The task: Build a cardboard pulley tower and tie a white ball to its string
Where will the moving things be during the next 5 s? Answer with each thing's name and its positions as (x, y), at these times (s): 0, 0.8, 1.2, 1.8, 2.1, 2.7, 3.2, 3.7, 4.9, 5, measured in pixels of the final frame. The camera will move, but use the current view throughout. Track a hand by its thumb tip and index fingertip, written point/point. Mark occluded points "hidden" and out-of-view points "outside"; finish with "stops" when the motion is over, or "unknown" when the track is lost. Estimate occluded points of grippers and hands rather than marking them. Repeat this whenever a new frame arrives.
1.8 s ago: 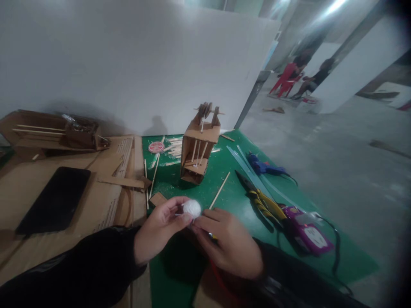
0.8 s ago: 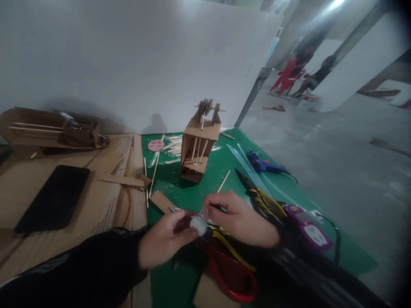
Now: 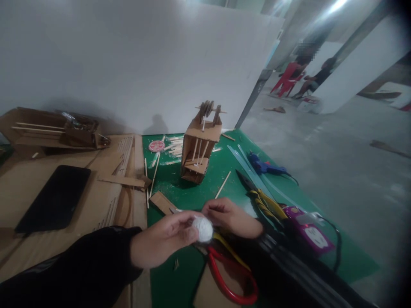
white ball of string: (202, 229) (194, 222) (195, 214) (202, 235) (196, 228) (186, 206) (200, 233) (190, 216) (197, 220) (197, 224)
left hand: (201, 227)/(211, 223) (202, 222)/(204, 222) (189, 213)/(202, 212) (203, 239)/(205, 224) (203, 231)/(201, 226) (192, 208)/(183, 205) (206, 247)/(199, 224) (198, 221)/(196, 201) (198, 222)/(201, 211) (200, 227)/(201, 215)
right hand: (203, 213)/(205, 223) (203, 224)/(204, 234) (199, 224)/(203, 242) (203, 208)/(205, 217) (203, 207)/(207, 219) (193, 225)/(197, 242) (200, 216)/(204, 225) (200, 216)/(198, 227) (203, 203)/(204, 215) (202, 202)/(204, 214)

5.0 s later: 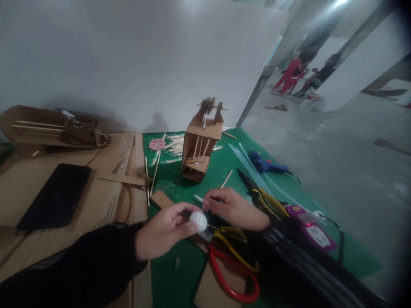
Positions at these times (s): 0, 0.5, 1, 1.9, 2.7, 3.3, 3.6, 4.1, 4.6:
white ball of string: (198, 222) (188, 203) (198, 219) (190, 205) (193, 217) (189, 204) (195, 213) (194, 218) (191, 207)
left hand: (201, 225)/(202, 213) (191, 204)/(189, 200) (197, 220)/(201, 207) (191, 208)/(191, 195) (199, 221)/(190, 212) (192, 208)/(192, 194) (197, 218)/(199, 203) (200, 224)/(193, 214) (195, 215)/(193, 197)
right hand: (203, 200)/(205, 212) (197, 218)/(197, 231) (199, 202)/(201, 213) (191, 218)/(192, 233) (196, 203)/(202, 216) (192, 215)/(193, 230) (194, 207)/(199, 217) (198, 202)/(199, 213) (195, 221)/(198, 236)

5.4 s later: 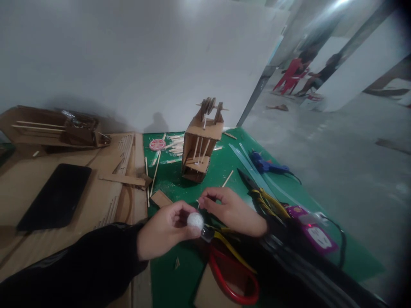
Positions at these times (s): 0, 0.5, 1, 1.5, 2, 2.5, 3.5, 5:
white ball of string: (195, 223) (190, 209) (190, 207) (194, 213) (194, 223) (190, 206) (189, 208) (191, 211)
left hand: (202, 232)/(197, 216) (195, 218)/(194, 200) (194, 212)/(190, 200) (196, 218)/(196, 203) (201, 232)/(194, 217) (194, 212)/(194, 196) (195, 216)/(192, 201) (196, 215)/(194, 204)
right hand: (200, 199)/(202, 210) (199, 217)/(198, 229) (198, 222)/(195, 232) (199, 207)/(201, 219) (197, 200)/(200, 211) (199, 213)/(198, 224) (203, 215)/(202, 225) (201, 196)/(204, 207)

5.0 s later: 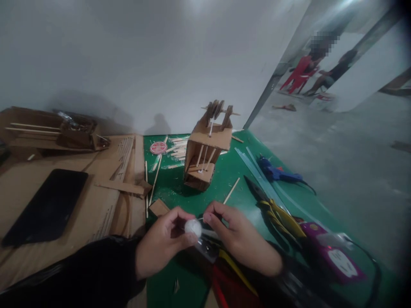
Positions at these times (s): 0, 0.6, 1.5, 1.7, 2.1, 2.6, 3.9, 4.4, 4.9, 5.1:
white ball of string: (193, 229) (189, 221) (195, 228) (199, 241) (201, 247) (192, 229) (198, 236) (201, 249) (197, 239) (195, 234)
left hand: (198, 236)/(196, 220) (196, 227)/(192, 211) (195, 235)/(198, 214) (200, 249)/(203, 225) (206, 258)/(203, 235) (199, 238)/(201, 216) (199, 236)/(203, 220) (206, 257)/(210, 240) (201, 244)/(203, 225) (200, 241)/(201, 223)
right hand: (205, 213)/(208, 226) (198, 234)/(196, 245) (199, 226)/(200, 237) (200, 221)/(200, 229) (202, 220)/(204, 229) (204, 232)/(205, 241) (202, 235)/(206, 248) (206, 225)/(207, 235) (208, 231)/(210, 243) (207, 243)/(207, 253)

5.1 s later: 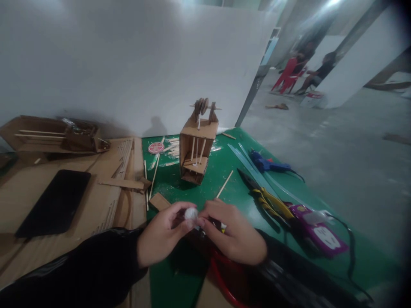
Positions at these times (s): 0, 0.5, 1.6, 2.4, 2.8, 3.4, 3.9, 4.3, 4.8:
white ball of string: (191, 216) (189, 210) (194, 225) (192, 216) (191, 212) (201, 233) (199, 228) (191, 214) (196, 224)
left hand: (195, 220)/(197, 207) (192, 212)/(193, 200) (200, 231)/(198, 215) (194, 221)/(197, 204) (194, 215)/(196, 202) (200, 236)/(207, 222) (201, 231)/(202, 218) (195, 215)/(196, 204) (198, 226)/(200, 210)
right hand: (201, 219)/(201, 229) (196, 229)/(199, 239) (204, 208)/(205, 219) (206, 223)/(204, 231) (203, 227)/(201, 235) (199, 217)/(201, 229) (206, 212)/(209, 223) (199, 234)/(200, 244) (199, 215)/(204, 227)

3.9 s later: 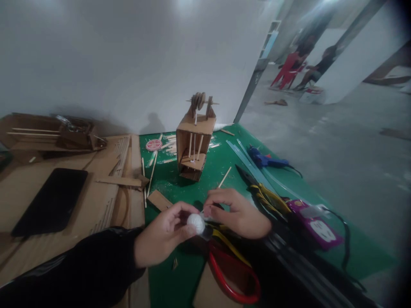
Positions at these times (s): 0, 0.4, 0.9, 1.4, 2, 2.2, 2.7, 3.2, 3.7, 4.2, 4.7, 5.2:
white ball of string: (196, 224) (189, 210) (193, 220) (193, 222) (190, 211) (193, 222) (192, 220) (189, 210) (193, 224) (191, 221) (187, 209) (190, 218)
left hand: (198, 227)/(200, 214) (192, 211)/(193, 200) (194, 222)/(197, 206) (198, 225)/(193, 217) (191, 213)/(192, 200) (197, 225)/(200, 211) (198, 226)/(191, 210) (192, 212)/(190, 200) (197, 227)/(199, 213) (199, 227)/(188, 214) (191, 210)/(186, 204) (194, 219)/(193, 211)
right hand: (204, 208)/(206, 219) (197, 229)/(197, 239) (196, 211)/(202, 223) (201, 209)/(203, 221) (195, 217)/(197, 228) (196, 208)/(197, 217) (200, 208)/(199, 218) (196, 232)/(195, 240) (198, 208)/(199, 218) (199, 210)/(198, 219) (194, 230)/(191, 238) (195, 211)/(199, 222)

